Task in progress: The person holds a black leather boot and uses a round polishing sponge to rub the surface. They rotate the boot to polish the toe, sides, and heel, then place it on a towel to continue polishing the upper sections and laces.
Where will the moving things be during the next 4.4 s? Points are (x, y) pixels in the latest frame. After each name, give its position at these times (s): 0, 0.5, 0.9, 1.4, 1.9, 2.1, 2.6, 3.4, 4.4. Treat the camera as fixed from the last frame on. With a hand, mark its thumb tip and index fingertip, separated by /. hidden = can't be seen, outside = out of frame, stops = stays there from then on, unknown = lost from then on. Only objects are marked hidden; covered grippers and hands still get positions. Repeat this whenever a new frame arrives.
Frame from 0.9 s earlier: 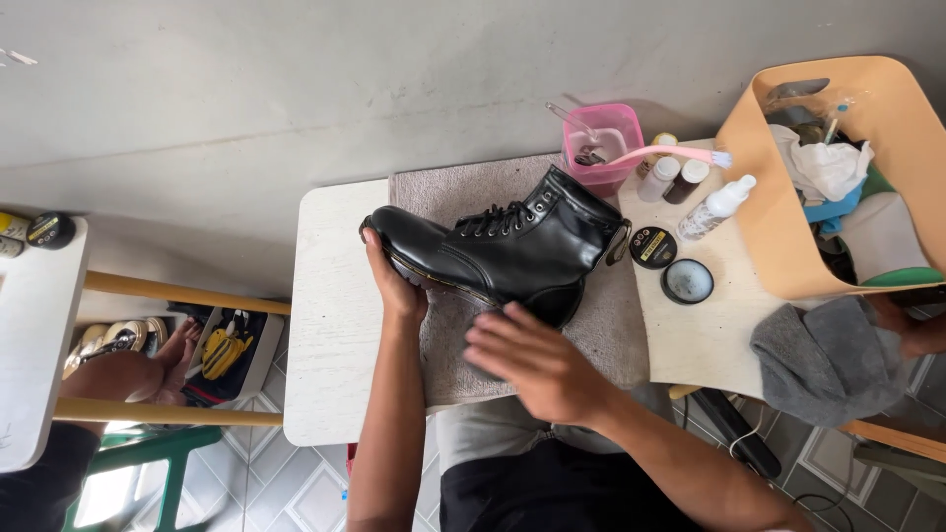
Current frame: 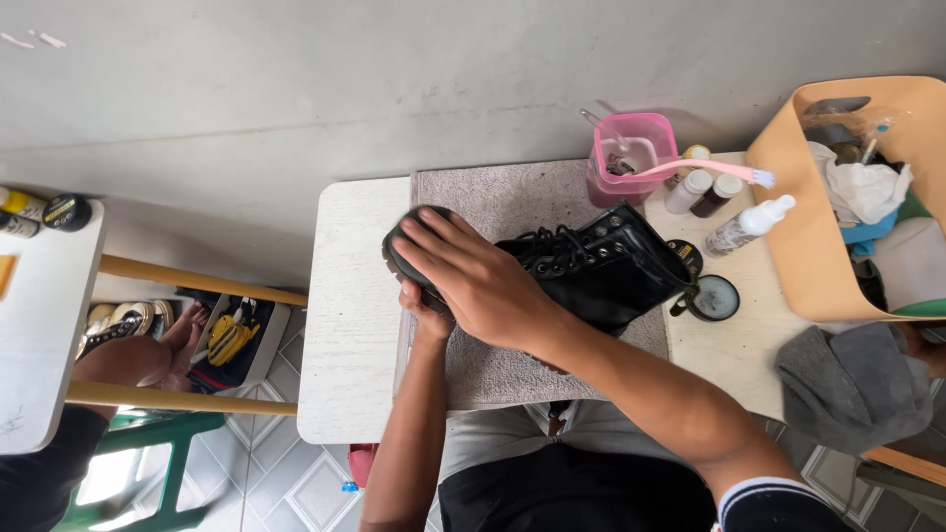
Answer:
black leather boot: (554, 276) (526, 263) (520, 265) (508, 276) (459, 330) (464, 338) (476, 339) (466, 346) (476, 289)
round black polishing sponge: (418, 244) (556, 323) (689, 321) (578, 386) (568, 378) (534, 340) (447, 255) (592, 411) (667, 327)
left hand: (395, 252)/(433, 240) (383, 246)/(436, 259) (385, 237)/(419, 233) (395, 242)/(445, 214) (376, 256)/(419, 201) (364, 263)/(415, 207) (362, 254)/(412, 206) (360, 252)/(414, 203) (376, 243)/(429, 206)
right hand: (433, 271)/(389, 243) (563, 354)/(531, 342) (706, 347)/(710, 314) (600, 408)/(569, 389) (580, 411)/(567, 368) (542, 369)/(520, 334) (469, 269)/(426, 247) (615, 415)/(581, 389) (690, 337)/(687, 304)

